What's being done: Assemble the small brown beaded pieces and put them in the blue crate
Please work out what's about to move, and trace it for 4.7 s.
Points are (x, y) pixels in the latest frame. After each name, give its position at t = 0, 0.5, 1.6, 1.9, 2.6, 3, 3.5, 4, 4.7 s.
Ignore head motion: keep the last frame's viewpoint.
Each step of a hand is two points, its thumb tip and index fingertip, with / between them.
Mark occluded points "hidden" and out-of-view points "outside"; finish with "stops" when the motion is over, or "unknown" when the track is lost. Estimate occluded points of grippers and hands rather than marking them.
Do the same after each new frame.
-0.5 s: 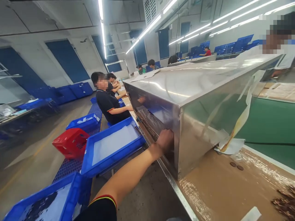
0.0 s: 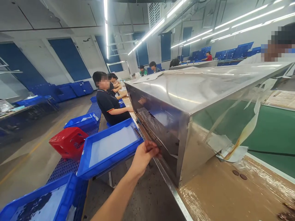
left hand: (162, 146)/(157, 147) outside outside outside outside outside outside outside outside

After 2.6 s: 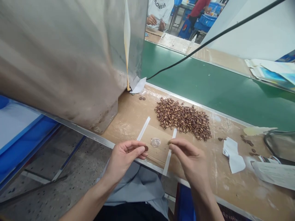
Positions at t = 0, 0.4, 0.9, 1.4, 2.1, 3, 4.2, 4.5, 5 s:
small brown round disc: (146, 148) (152, 156) (152, 169) (140, 131) (137, 135) stops
small brown and gold bead piece: (168, 143) (155, 156) hidden hidden (159, 142) (155, 143) (156, 141) stops
left hand: (147, 147)/(145, 146) (153, 155)/(151, 154) (153, 170)/(153, 164) (140, 132)/(141, 129) (137, 135)/(139, 131) stops
right hand: (170, 145)/(169, 145) (156, 157)/(156, 157) (168, 156)/(168, 155) (180, 145)/(177, 144) (163, 144)/(160, 143) (159, 144)/(156, 142) (160, 141)/(157, 141) stops

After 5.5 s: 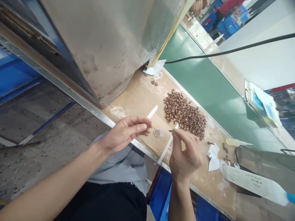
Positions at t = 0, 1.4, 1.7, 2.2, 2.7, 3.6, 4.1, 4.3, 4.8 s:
small brown round disc: (148, 126) (153, 133) (155, 136) (159, 146) (160, 147) (164, 148) (166, 150) (167, 150) (168, 152)
small brown and gold bead piece: (171, 131) (163, 144) (184, 150) (169, 147) (167, 147) (167, 149) (169, 151) (170, 152) (172, 151)
left hand: (150, 126)/(151, 123) (155, 133)/(154, 130) (157, 137)/(155, 134) (162, 144)/(159, 145) (163, 145)/(159, 147) (166, 146)/(161, 147) (172, 147)/(164, 148) (172, 148)/(164, 149) (167, 151)/(160, 162)
right hand: (175, 133)/(173, 132) (168, 147)/(165, 146) (185, 152)/(189, 152) (175, 149)/(175, 148) (172, 148)/(172, 147) (169, 151)/(173, 151) (170, 153)/(174, 154) (170, 154)/(174, 154) (174, 153)/(176, 153)

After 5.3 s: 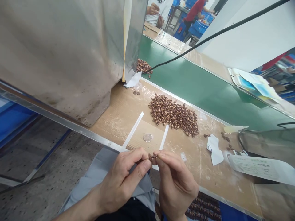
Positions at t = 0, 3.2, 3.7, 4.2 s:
right hand: (157, 158)/(157, 159) (209, 210)/(213, 214) (230, 184)/(224, 185) (199, 111)/(194, 110)

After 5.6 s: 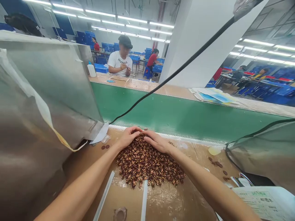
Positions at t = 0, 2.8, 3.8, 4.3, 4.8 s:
right hand: (144, 138)/(139, 134) (158, 188)/(156, 185) unknown

